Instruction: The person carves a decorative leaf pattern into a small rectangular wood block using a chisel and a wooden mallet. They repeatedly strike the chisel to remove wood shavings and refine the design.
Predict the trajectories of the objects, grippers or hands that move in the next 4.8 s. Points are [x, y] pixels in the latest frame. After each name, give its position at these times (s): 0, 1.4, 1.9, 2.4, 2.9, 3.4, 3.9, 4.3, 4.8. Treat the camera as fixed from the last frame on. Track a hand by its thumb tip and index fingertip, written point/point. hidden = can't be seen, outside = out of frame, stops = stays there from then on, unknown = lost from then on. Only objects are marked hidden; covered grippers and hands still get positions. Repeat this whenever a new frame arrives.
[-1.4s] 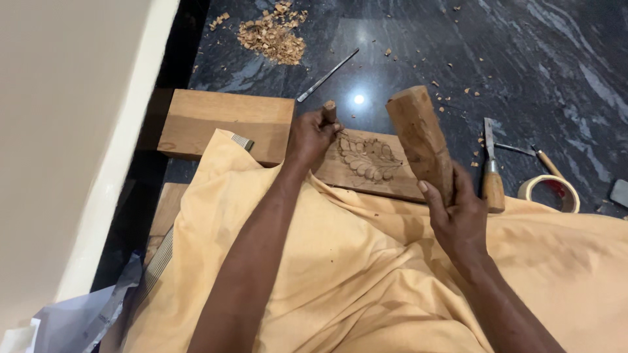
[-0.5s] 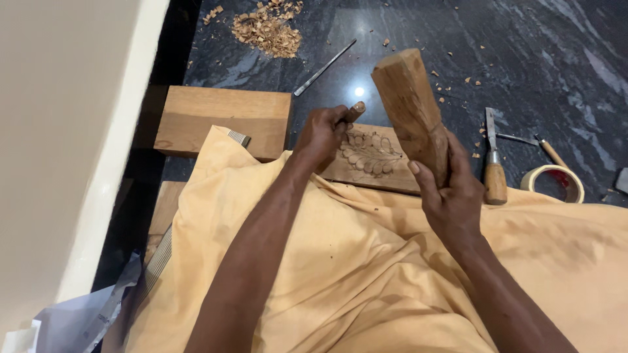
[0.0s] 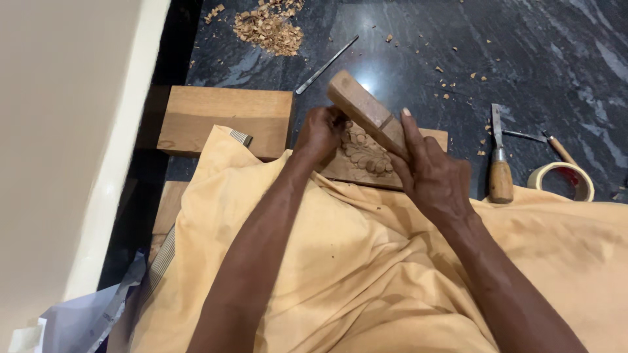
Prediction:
wooden mallet: [373, 116] [400, 91] [398, 101] [418, 83] [407, 110] [402, 139] [402, 140] [404, 138] [406, 119]
small carving chisel with dark wooden handle: [339, 120] [334, 109] [303, 98] [324, 103] [303, 94] [316, 102] [326, 108] [312, 102] [321, 109]
left hand: [342, 119]/[350, 113] [332, 118]/[337, 111] [312, 108]/[312, 106] [325, 117]/[330, 109] [307, 101]/[310, 98] [328, 110]/[326, 109] [335, 118]/[334, 118] [325, 109]/[322, 107] [329, 116]/[330, 117]
right hand: [389, 158]/[408, 112] [403, 145]/[443, 99] [404, 151]/[436, 108] [418, 138]/[459, 91] [409, 152]/[439, 116] [408, 170]/[424, 145] [407, 169]/[426, 147] [410, 170]/[427, 149] [407, 160]/[433, 127]

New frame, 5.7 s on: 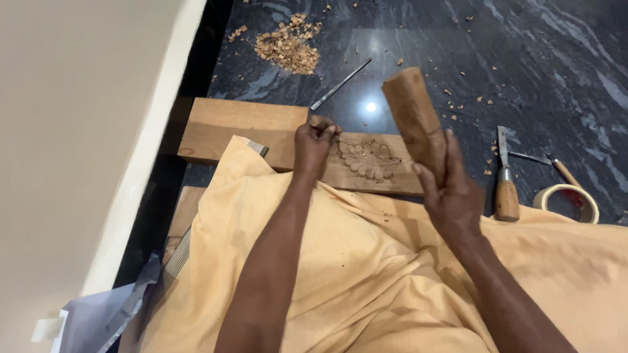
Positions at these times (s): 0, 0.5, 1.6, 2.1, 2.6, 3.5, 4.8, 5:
wooden mallet: [417, 123] [437, 104] [414, 117] [358, 143] [429, 130] [384, 129] [444, 77] [444, 33]
small carving chisel with dark wooden handle: [321, 126] [327, 128] [326, 129] [324, 129] [323, 129] [341, 137] [352, 98] [355, 100]
left hand: [333, 129]/[333, 129] [340, 132]/[339, 134] [339, 131]/[340, 131] [340, 141]/[342, 136] [338, 129]/[336, 128] [346, 137]/[349, 135] [352, 118]/[355, 113] [352, 122]/[356, 116]
right hand: [415, 169]/[452, 132] [429, 160]/[475, 121] [416, 162]/[449, 127] [380, 184]/[392, 141] [427, 176]/[458, 142] [394, 178]/[423, 136] [440, 118]/[449, 112] [437, 62]/[454, 47]

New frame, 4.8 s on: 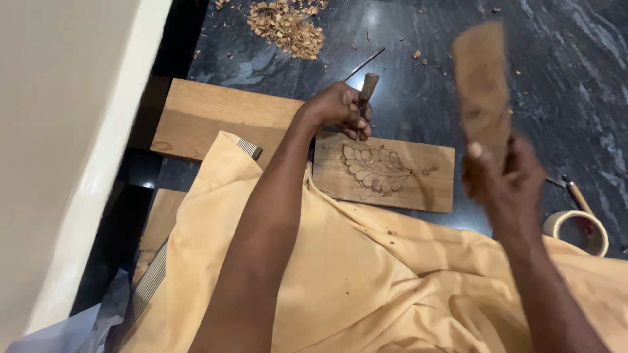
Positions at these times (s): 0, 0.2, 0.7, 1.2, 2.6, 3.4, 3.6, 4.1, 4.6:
wooden mallet: [484, 96] [493, 42] [414, 76] [410, 84] [481, 78] [399, 69] [417, 42] [416, 50] [481, 72]
small carving chisel with dark wooden handle: [364, 100] [366, 103] [369, 106] [369, 113] [361, 109] [363, 114] [364, 115] [366, 121] [367, 111]
left hand: [361, 123]/[365, 117] [361, 127]/[366, 121] [362, 133]/[368, 127] [363, 136]/[368, 132] [363, 127]/[366, 121] [364, 133]/[368, 126] [364, 134]/[369, 127] [368, 141]/[371, 136] [369, 126]/[373, 120]
right hand: [474, 147]/[482, 136] [479, 77]/[500, 59] [445, 115]/[448, 59] [472, 70]/[450, 60] [454, 144]/[501, 88] [431, 97]/[426, 49] [428, 84]/[444, 36] [429, 104]/[447, 43] [466, 130]/[503, 74]

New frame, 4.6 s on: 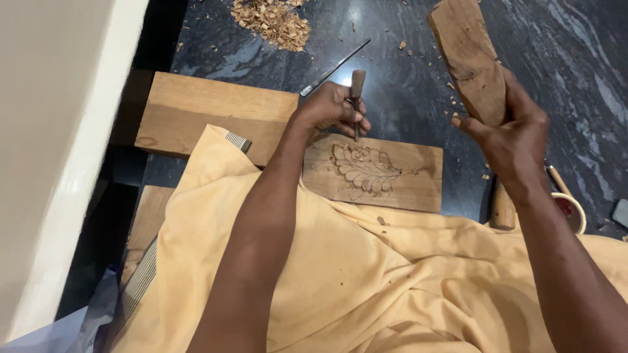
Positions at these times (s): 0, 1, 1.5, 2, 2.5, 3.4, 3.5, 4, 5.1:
wooden mallet: [471, 62] [438, 31] [444, 45] [463, 51] [479, 118] [486, 83] [489, 74] [429, 62] [495, 99]
small carving chisel with dark wooden handle: [356, 101] [364, 107] [366, 111] [376, 118] [372, 108] [373, 110] [373, 108] [380, 112] [374, 104]
left hand: [358, 117]/[362, 110] [365, 125]/[369, 120] [365, 131]/[370, 125] [374, 146]/[379, 140] [373, 124]/[378, 118] [372, 131]/[379, 122] [372, 130]/[379, 121] [375, 133]/[384, 125] [376, 123]/[383, 114]
right hand: [456, 121]/[493, 65] [436, 75]/[455, 25] [433, 96]/[457, 41] [447, 110]/[485, 60] [461, 169]/[499, 126] [466, 144]/[510, 95] [468, 132]/[511, 82] [457, 108]/[469, 49] [474, 151]/[513, 107]

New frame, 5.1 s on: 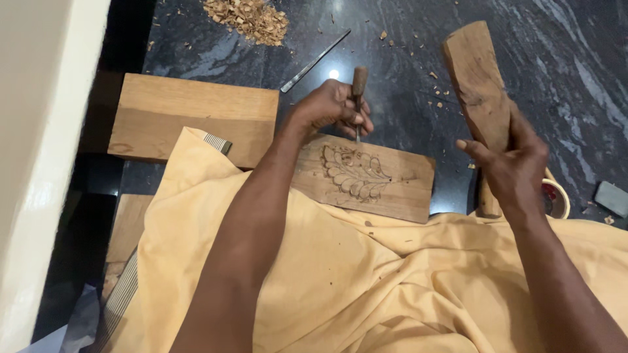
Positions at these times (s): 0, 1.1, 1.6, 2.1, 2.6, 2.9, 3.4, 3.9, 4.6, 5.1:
wooden mallet: [479, 90] [427, 70] [418, 81] [499, 99] [476, 142] [479, 140] [530, 76] [453, 48] [428, 93] [497, 151]
small carving chisel with dark wooden handle: [358, 99] [375, 110] [374, 112] [374, 98] [373, 108] [373, 109] [375, 109] [378, 112] [381, 119] [379, 106]
left hand: [361, 118]/[367, 109] [369, 132]/[376, 127] [367, 137]/[373, 133] [374, 121]/[383, 113] [371, 127]/[379, 121] [372, 128]/[381, 122] [373, 129]/[381, 123] [375, 134]/[383, 129] [376, 144]/[382, 139] [381, 122]/[389, 115]
right hand: [460, 143]/[497, 97] [458, 105]/[467, 48] [446, 103]/[466, 56] [474, 152]/[513, 111] [460, 186]/[490, 152] [460, 185]/[492, 151] [495, 132]/[530, 102] [464, 105]/[484, 51] [451, 131]/[474, 81] [474, 195]/[500, 166]

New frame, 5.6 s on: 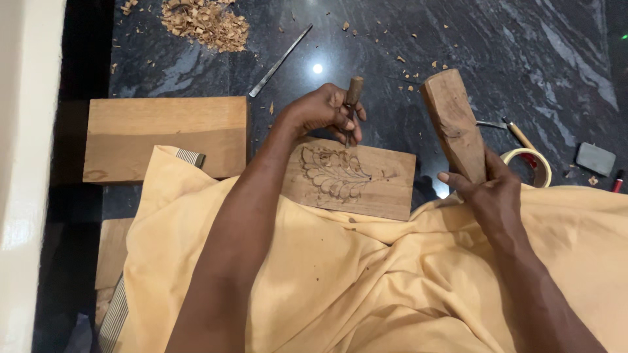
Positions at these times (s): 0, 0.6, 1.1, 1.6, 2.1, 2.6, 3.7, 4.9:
wooden mallet: [455, 126] [508, 64] [416, 93] [419, 104] [469, 127] [461, 126] [445, 92] [485, 130]
small carving chisel with dark wooden handle: [351, 106] [363, 111] [367, 117] [366, 121] [366, 109] [366, 117] [375, 122] [355, 113]
left hand: [353, 125]/[362, 118] [357, 129]/[369, 125] [358, 138]/[370, 137] [360, 143]/[370, 141] [365, 125]/[375, 119] [360, 138]/[376, 131] [362, 143]/[377, 140] [352, 137]/[363, 130]
right hand: [443, 176]/[467, 142] [464, 128]/[507, 94] [451, 105]/[460, 72] [434, 148]/[450, 100] [455, 175]/[481, 137] [448, 175]/[473, 140] [450, 150]/[480, 103] [463, 180]/[495, 140]

